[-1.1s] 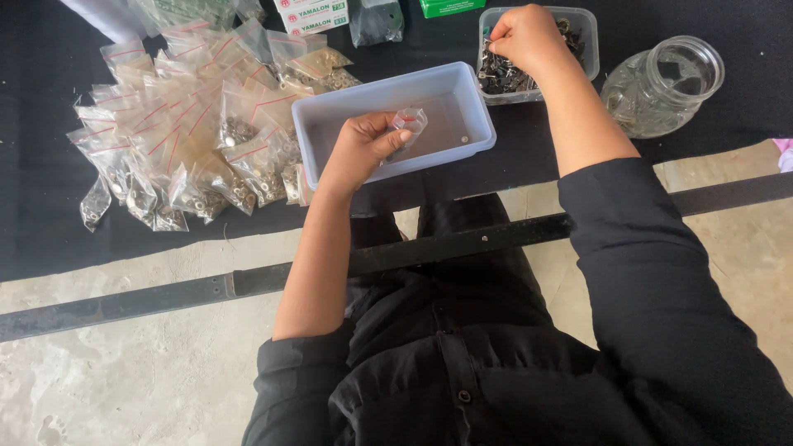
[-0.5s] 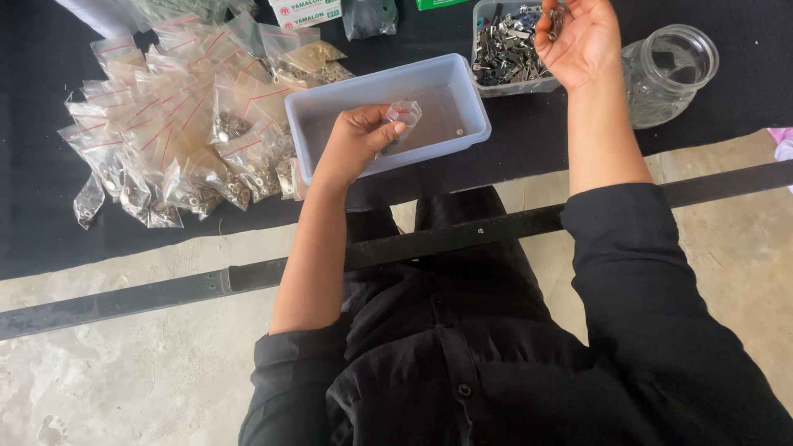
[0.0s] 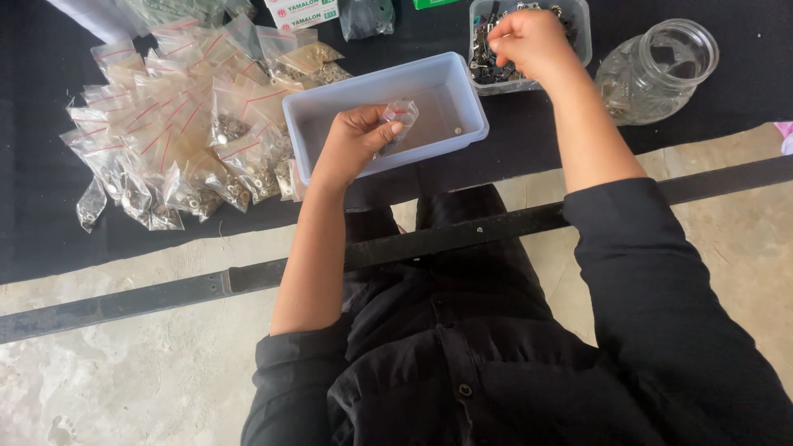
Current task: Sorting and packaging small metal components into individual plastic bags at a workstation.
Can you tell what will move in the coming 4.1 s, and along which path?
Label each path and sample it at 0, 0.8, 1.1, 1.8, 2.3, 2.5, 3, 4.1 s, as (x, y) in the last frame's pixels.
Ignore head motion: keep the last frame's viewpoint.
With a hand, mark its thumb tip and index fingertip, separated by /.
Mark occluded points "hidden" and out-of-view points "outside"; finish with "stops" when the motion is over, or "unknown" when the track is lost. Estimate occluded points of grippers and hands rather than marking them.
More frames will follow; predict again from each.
handful of small metal clips: (547, 23) (540, 30) (567, 17) (535, 35) (512, 47) (480, 59) (414, 91) hidden
right hand: (496, 44)/(491, 43) (537, 1)/(536, 3) outside/(576, 2) (508, 42)/(506, 42) (513, 24)/(499, 27) (479, 40)/(466, 41) (421, 96)/(407, 87) (417, 115)/(400, 113)

